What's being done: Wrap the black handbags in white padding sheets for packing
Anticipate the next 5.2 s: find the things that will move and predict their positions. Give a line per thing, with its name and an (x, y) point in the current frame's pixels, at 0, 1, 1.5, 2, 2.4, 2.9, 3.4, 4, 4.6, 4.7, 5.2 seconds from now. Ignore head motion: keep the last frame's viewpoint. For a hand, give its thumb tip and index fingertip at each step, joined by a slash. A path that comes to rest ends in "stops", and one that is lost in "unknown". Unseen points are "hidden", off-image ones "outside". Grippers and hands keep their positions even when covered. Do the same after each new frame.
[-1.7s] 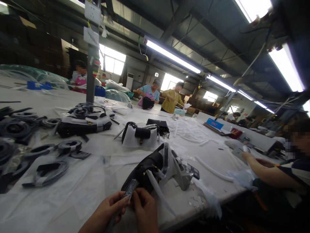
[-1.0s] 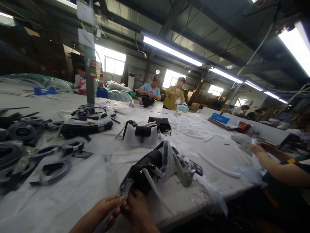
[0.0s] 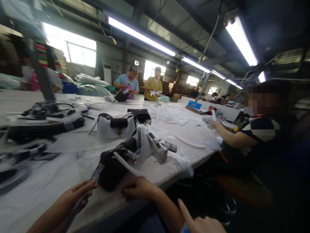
black handbag with gold clasp and white cover: (121, 161) (118, 157) (118, 160) (116, 164) (122, 169) (120, 168) (120, 172) (121, 174) (123, 172) stops
left hand: (98, 181)/(97, 183) (89, 173)/(85, 167) (106, 166)/(95, 157) (87, 159)/(92, 164) (95, 162)/(91, 152) (97, 166)/(115, 154) (113, 158)/(104, 169) (109, 178)/(112, 162) (109, 188)/(119, 178) (109, 189)/(119, 179) (105, 190)/(117, 180)
right hand: (125, 193)/(120, 194) (145, 151)/(143, 155) (140, 138)/(139, 137) (141, 151)/(141, 145) (145, 152)/(145, 146) (140, 173)/(130, 159) (140, 183)/(132, 168) (139, 184)/(128, 161) (141, 172)/(127, 169) (139, 174)/(128, 172) (147, 171)/(135, 170)

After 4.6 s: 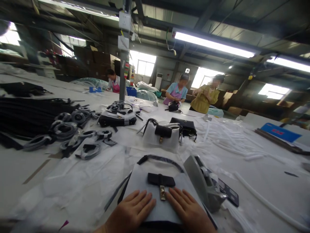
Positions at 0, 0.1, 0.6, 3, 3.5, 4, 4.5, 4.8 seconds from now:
black handbag with gold clasp and white cover: (159, 193) (159, 194) (160, 193) (158, 157) (158, 157) (153, 186) (155, 185) (154, 184)
long white padding piece: hidden hidden hidden (187, 134) (195, 115) (176, 231) (163, 218) (162, 214)
left hand: (145, 210)/(156, 202) (145, 212)/(156, 205) (140, 206)/(153, 202) unknown
right hand: (181, 210)/(166, 195) (178, 212)/(165, 198) (188, 213)/(173, 202) (192, 137)/(191, 134) (202, 129)/(202, 125) outside/(213, 222) (184, 232)/(176, 218) (179, 226)/(171, 215)

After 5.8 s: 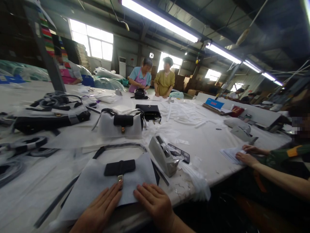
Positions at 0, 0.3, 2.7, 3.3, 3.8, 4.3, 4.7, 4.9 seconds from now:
black handbag with gold clasp and white cover: (116, 181) (115, 182) hidden hidden hidden (111, 154) stops
thin translucent wrapping strip: hidden hidden (190, 169) (180, 142) (179, 131) (163, 119) (161, 181) (156, 168)
right hand: (143, 198)/(135, 192) (144, 201)/(135, 192) (181, 151)/(182, 151) (178, 122)/(178, 125) (186, 94)/(181, 93) (144, 149)/(134, 146) (128, 161)/(129, 163) (118, 155)/(119, 154)

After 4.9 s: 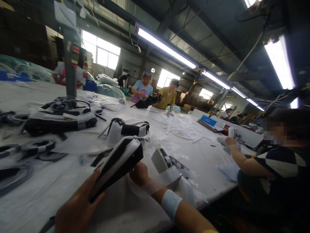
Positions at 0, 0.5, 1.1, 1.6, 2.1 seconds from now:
black handbag with gold clasp and white cover: (116, 165) (120, 176) (124, 163) (126, 184) (133, 181)
thin translucent wrapping strip: (162, 181) (150, 185) (132, 190) (141, 214) (148, 210)
left hand: (97, 186)/(97, 167) (105, 195)/(117, 175) (109, 180)/(110, 161) (117, 195)/(130, 176) (123, 196)/(135, 178)

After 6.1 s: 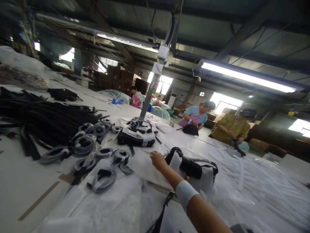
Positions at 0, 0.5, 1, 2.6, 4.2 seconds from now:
folded white rectangular padding sheet: (151, 155) (153, 138) (182, 187) outside outside
right hand: (148, 160)/(149, 156) (154, 142)/(156, 141) (202, 201)/(195, 189) outside outside

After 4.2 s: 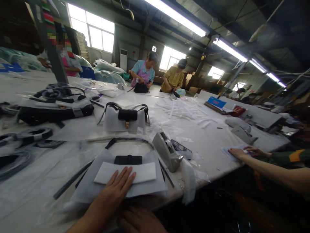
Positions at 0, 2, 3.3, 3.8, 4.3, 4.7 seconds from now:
thin translucent wrapping strip: hidden (145, 131) (139, 171) (144, 165) (137, 197) (141, 203)
right hand: (121, 229)/(119, 224) (139, 134)/(139, 138) (136, 158)/(135, 154) (143, 155)/(143, 153) (141, 223)/(143, 224) (153, 224)/(151, 217)

